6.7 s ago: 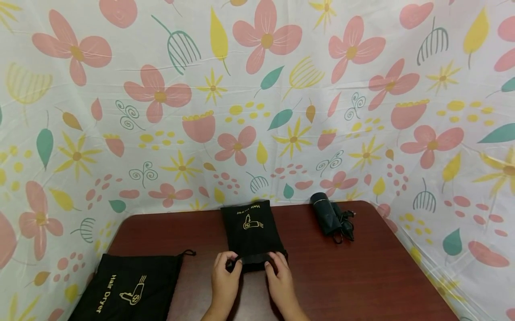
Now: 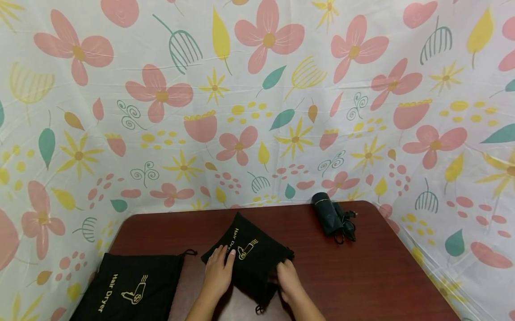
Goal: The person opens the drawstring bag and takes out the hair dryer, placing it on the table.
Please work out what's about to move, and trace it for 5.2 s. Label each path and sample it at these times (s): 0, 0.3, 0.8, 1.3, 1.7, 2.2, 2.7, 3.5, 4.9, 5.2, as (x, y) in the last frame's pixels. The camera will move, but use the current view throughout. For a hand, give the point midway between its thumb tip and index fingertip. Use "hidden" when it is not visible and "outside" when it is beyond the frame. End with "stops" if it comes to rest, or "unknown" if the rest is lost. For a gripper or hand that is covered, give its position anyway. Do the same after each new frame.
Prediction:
black drawstring bag: (249, 255) (248, 255) (248, 255) (248, 255) (248, 255) (247, 254) (248, 248) (244, 244) stops
left hand: (239, 248) (238, 248) (238, 247) (238, 247) (237, 248) (239, 250) (237, 259) (238, 255) stops

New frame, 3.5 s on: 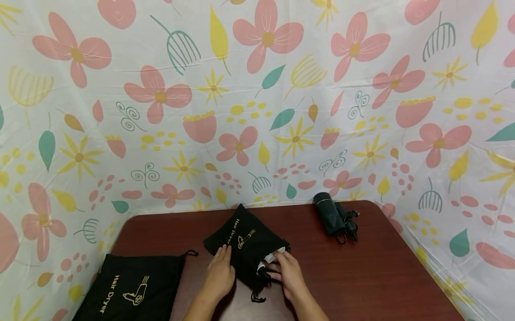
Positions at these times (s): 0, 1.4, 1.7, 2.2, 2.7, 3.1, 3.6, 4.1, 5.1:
black drawstring bag: (245, 244) (241, 242) (241, 243) (240, 243) (239, 241) (238, 241) (237, 240) (235, 239) (230, 238)
white folding hair dryer: (266, 259) (270, 254) (270, 254) (270, 253) (271, 252) (271, 253) (272, 253) (275, 252) (279, 252)
left hand: (239, 256) (236, 255) (235, 255) (235, 254) (234, 253) (233, 253) (232, 252) (231, 251) (228, 248)
right hand: (280, 251) (287, 253) (289, 253) (290, 253) (291, 254) (293, 253) (294, 253) (298, 254) (305, 254)

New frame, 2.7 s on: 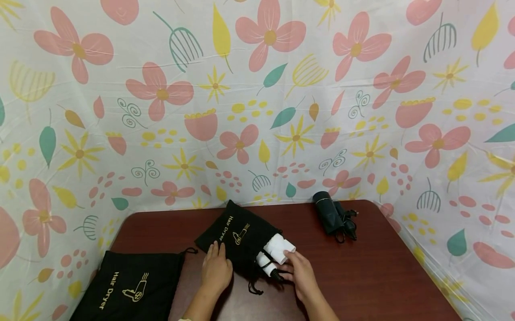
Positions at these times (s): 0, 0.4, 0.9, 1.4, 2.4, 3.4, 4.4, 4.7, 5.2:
black drawstring bag: (238, 239) (237, 239) (237, 238) (235, 237) (229, 236) (225, 236) stops
white folding hair dryer: (270, 251) (270, 251) (271, 251) (274, 250) (279, 250) (286, 244) (299, 241) stops
left hand: (233, 251) (233, 251) (232, 250) (230, 249) (227, 246) (224, 247) (223, 250) (225, 251) (239, 258)
right hand: (291, 252) (292, 251) (294, 251) (298, 252) (304, 253) (313, 248) (322, 247) stops

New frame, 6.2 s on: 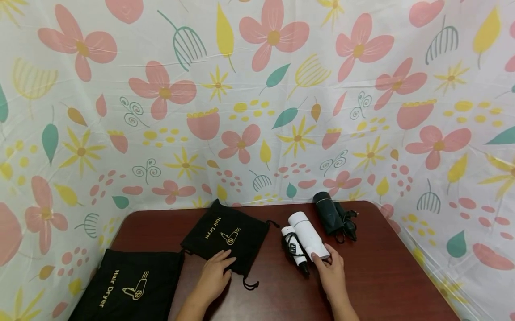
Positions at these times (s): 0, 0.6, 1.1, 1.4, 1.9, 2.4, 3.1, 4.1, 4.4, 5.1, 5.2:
black drawstring bag: (226, 237) (225, 236) (223, 235) (220, 234) (215, 232) (212, 231) (210, 230) (206, 229) (204, 229) (201, 230) (200, 230)
white folding hair dryer: (303, 241) (303, 241) (303, 240) (303, 240) (303, 237) (303, 234) (302, 230) (302, 228) stops
left hand: (241, 265) (242, 263) (242, 261) (241, 259) (237, 257) (236, 255) (235, 252) (230, 250) (228, 250) stops
right hand: (328, 248) (320, 249) (315, 250) (315, 248) (314, 246) (314, 244) (314, 239) (314, 235) stops

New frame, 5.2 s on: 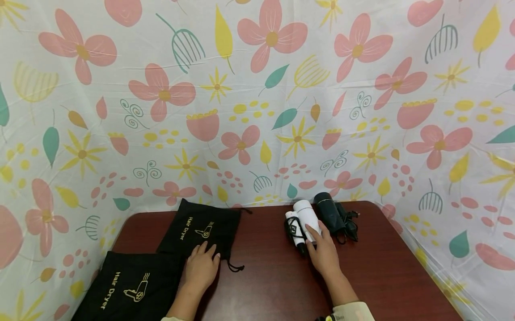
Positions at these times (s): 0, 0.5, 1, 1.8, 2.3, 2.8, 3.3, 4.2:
black drawstring bag: (200, 231) (195, 231) (192, 231) (193, 231) (192, 231) (189, 231) (184, 231) (178, 231)
left hand: (225, 251) (222, 249) (218, 248) (210, 234) (207, 234) (203, 234) (199, 234) (192, 233)

